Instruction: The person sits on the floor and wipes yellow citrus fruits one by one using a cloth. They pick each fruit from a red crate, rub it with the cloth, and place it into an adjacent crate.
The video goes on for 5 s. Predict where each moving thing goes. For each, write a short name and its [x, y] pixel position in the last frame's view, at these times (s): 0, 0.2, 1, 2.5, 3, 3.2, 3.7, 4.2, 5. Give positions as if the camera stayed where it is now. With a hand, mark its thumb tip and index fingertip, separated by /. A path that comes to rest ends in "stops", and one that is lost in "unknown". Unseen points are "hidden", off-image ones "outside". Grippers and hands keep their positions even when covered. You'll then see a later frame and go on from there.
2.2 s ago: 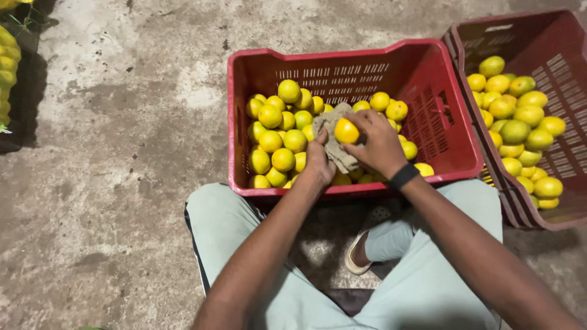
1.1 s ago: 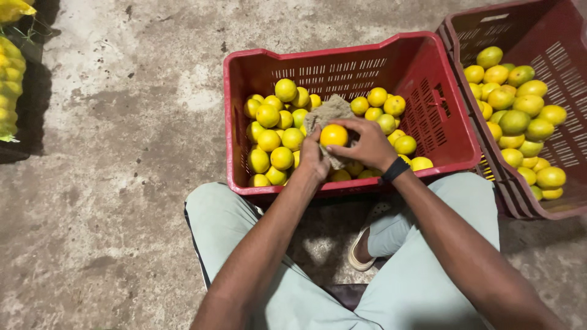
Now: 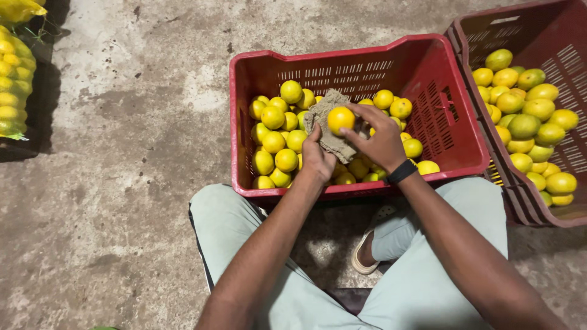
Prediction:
grey-beige wiping cloth: [328, 126] [331, 128] [332, 124] [329, 131] [328, 129] [331, 114] [335, 115] [333, 115] [327, 133]
orange-yellow citrus fruit: [341, 120] [346, 125] [345, 120] [340, 124] [346, 121] [333, 139] [340, 139] [336, 140] [342, 132]
right hand: [342, 133]/[349, 105] [338, 141]/[346, 106] [349, 126]/[358, 97] [336, 140]/[344, 108] [338, 141]/[346, 106] [333, 155]/[332, 123] [337, 155]/[333, 125] [336, 155]/[334, 128] [337, 146]/[347, 117]

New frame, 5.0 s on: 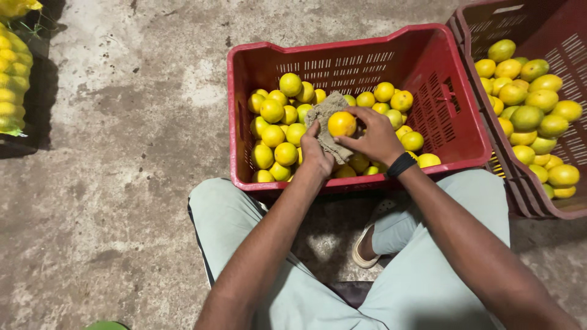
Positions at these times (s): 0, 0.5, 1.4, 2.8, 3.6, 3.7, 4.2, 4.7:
grey-beige wiping cloth: [327, 126] [328, 113] [327, 121] [325, 122] [333, 103] [331, 111] [331, 120] [330, 115]
orange-yellow citrus fruit: [342, 125] [337, 129] [344, 124] [342, 111] [334, 132] [339, 123] [341, 118] [333, 120]
right hand: [337, 139]/[347, 109] [337, 145]/[340, 118] [337, 138]/[343, 108] [340, 131]/[349, 97] [332, 149]/[327, 116] [340, 128]/[345, 99] [348, 117]/[353, 96] [340, 126]/[342, 95]

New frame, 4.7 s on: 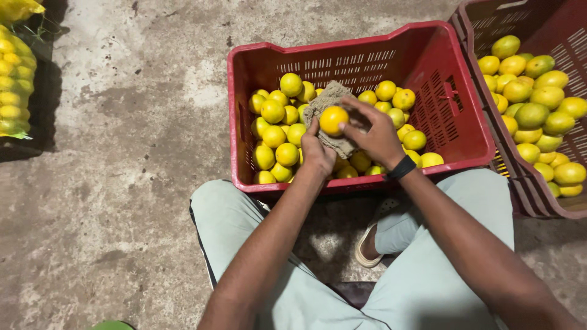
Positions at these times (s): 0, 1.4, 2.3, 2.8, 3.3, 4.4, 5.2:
grey-beige wiping cloth: [331, 116] [334, 106] [330, 122] [332, 118] [339, 128] [344, 129] [333, 121]
orange-yellow citrus fruit: [334, 121] [343, 136] [347, 118] [344, 127] [349, 127] [348, 132] [342, 135]
left hand: [314, 118]/[331, 112] [317, 116]/[334, 112] [316, 118]/[336, 112] [319, 118]/[338, 114] [325, 121]/[342, 115] [325, 121]/[344, 117] [318, 122]/[335, 121]
right hand: [341, 127]/[343, 96] [343, 143]/[341, 120] [347, 135]/[350, 101] [344, 145]/[344, 109] [354, 128]/[360, 104] [355, 128]/[362, 104] [342, 149]/[338, 120]

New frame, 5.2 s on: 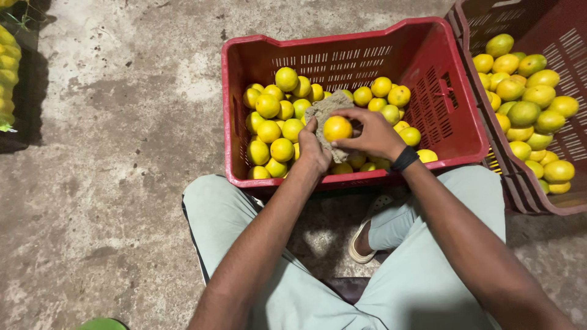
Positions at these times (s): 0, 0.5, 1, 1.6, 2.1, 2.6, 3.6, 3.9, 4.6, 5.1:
grey-beige wiping cloth: [328, 116] [326, 125] [329, 125] [325, 122] [329, 122] [326, 117] [333, 105] [329, 122] [334, 104] [331, 105]
orange-yellow citrus fruit: [338, 130] [341, 118] [345, 119] [344, 117] [346, 117] [341, 117] [335, 130] [348, 118] [331, 134] [334, 132]
right hand: [338, 145]/[334, 116] [337, 135]/[344, 101] [336, 135]/[343, 99] [339, 131]/[347, 100] [340, 132]/[347, 100] [336, 133]/[343, 100] [334, 144]/[330, 116] [338, 129]/[346, 100] [331, 148]/[326, 121] [336, 145]/[330, 119]

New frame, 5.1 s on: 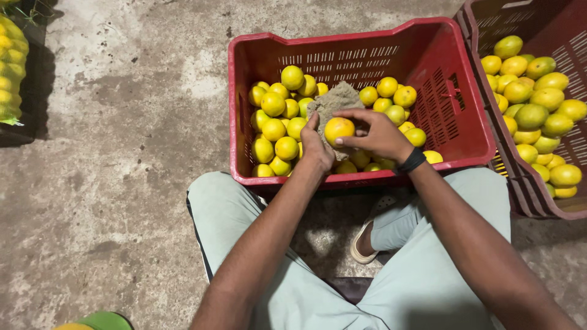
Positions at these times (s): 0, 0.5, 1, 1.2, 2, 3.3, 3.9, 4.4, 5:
grey-beige wiping cloth: [337, 104] [336, 107] [329, 118] [331, 112] [331, 123] [341, 134] [338, 121] [348, 127] [335, 118]
orange-yellow citrus fruit: [339, 131] [337, 133] [343, 129] [339, 132] [351, 114] [354, 120] [341, 129] [369, 104] [344, 130]
right hand: [341, 144]/[336, 117] [335, 145]/[335, 118] [335, 141]/[336, 114] [334, 146]/[332, 117] [341, 126]/[351, 96] [346, 133]/[354, 102] [341, 143]/[341, 112] [360, 118]/[369, 87] [346, 144]/[341, 116]

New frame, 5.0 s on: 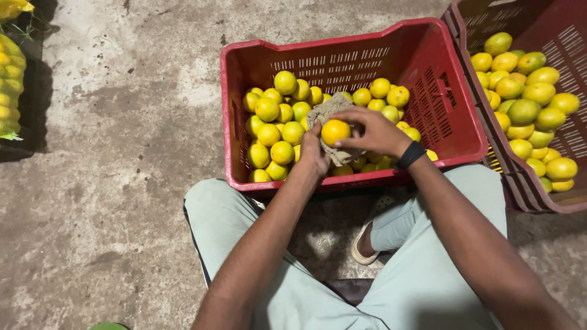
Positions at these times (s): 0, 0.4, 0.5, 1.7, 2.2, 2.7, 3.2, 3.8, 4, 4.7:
grey-beige wiping cloth: [328, 121] [327, 119] [334, 111] [329, 127] [329, 122] [328, 117] [342, 132] [344, 139] [350, 148] [346, 142]
orange-yellow citrus fruit: [336, 133] [334, 133] [335, 136] [335, 137] [337, 140] [334, 137] [546, 41] [556, 94] [560, 116] [572, 180]
greenish-yellow citrus fruit: [285, 82] [285, 82] [285, 82] [285, 82] [285, 82] [285, 82] [285, 82] [285, 82] [283, 80] [352, 116]
left hand: [316, 120]/[334, 122] [317, 120]/[334, 120] [318, 118]/[335, 119] [317, 122]/[336, 124] [317, 122]/[337, 122] [315, 121]/[334, 122] [320, 119]/[335, 118] [339, 131]/[341, 130] [342, 136]/[345, 138] [329, 126]/[346, 125]
right hand: [338, 146]/[332, 118] [339, 144]/[333, 110] [337, 153]/[327, 119] [334, 148]/[331, 114] [332, 155]/[326, 123] [333, 153]/[329, 123] [543, 50]/[506, 39] [329, 98]/[323, 72] [298, 94]/[277, 77] [356, 133]/[356, 103]

